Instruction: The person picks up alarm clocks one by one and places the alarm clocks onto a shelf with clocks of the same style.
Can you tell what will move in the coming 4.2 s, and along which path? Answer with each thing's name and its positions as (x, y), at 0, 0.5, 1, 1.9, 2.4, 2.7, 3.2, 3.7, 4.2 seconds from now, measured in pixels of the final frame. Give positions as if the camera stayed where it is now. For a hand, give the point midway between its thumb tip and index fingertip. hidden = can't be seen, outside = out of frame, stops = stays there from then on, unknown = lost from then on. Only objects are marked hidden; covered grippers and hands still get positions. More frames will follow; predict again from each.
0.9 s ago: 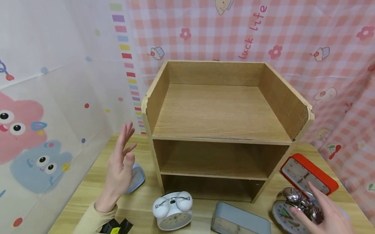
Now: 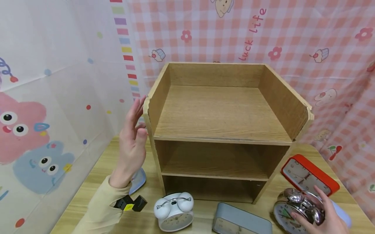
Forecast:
silver twin-bell alarm clock: (295, 213) (295, 212) (295, 212) (295, 212) (298, 211) (305, 209) (308, 205) (295, 199) (285, 184)
left hand: (144, 113) (150, 106) stops
right hand: (297, 194) (292, 199) (292, 199) (294, 198) (292, 198) (297, 198) (303, 196) (288, 184) (286, 177)

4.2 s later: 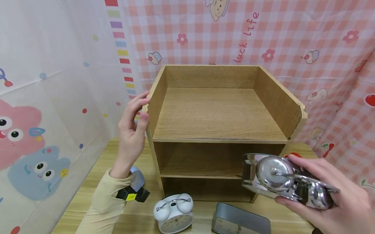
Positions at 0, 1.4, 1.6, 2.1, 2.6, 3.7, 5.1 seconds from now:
silver twin-bell alarm clock: (281, 179) (207, 106) (200, 101) (190, 97) (185, 97) (183, 99) (183, 100)
right hand: (282, 174) (203, 89) (195, 86) (184, 81) (180, 82) (177, 85) (189, 61)

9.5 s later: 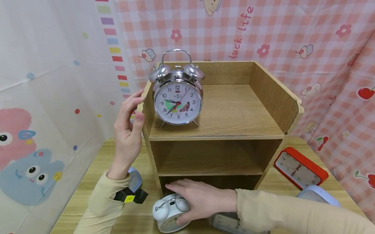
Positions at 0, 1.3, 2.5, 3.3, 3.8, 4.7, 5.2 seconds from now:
white twin-bell alarm clock: (173, 214) (172, 215) (173, 214) (189, 215) (201, 212) (224, 192) (242, 173)
right hand: (171, 199) (175, 206) (176, 206) (189, 210) (199, 206) (223, 188) (243, 171)

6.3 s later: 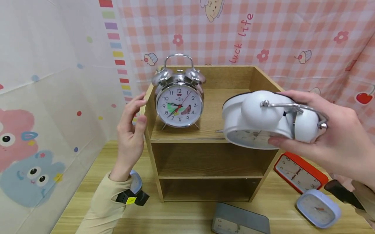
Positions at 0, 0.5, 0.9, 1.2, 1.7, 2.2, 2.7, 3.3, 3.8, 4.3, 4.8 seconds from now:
white twin-bell alarm clock: (264, 122) (263, 106) (260, 103) (259, 101) (256, 102) (253, 101) stops
right hand: (274, 123) (272, 104) (265, 97) (261, 91) (257, 91) (254, 87) (254, 87) (254, 87) (254, 88) (255, 88) (254, 82)

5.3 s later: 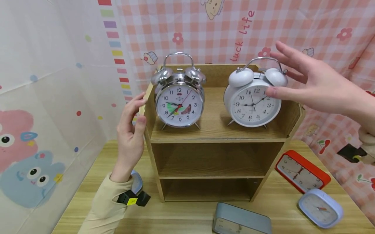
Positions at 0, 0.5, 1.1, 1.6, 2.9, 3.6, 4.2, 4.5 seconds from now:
right hand: (269, 70) (282, 85) (282, 132) (272, 168) (247, 201) (243, 213) stops

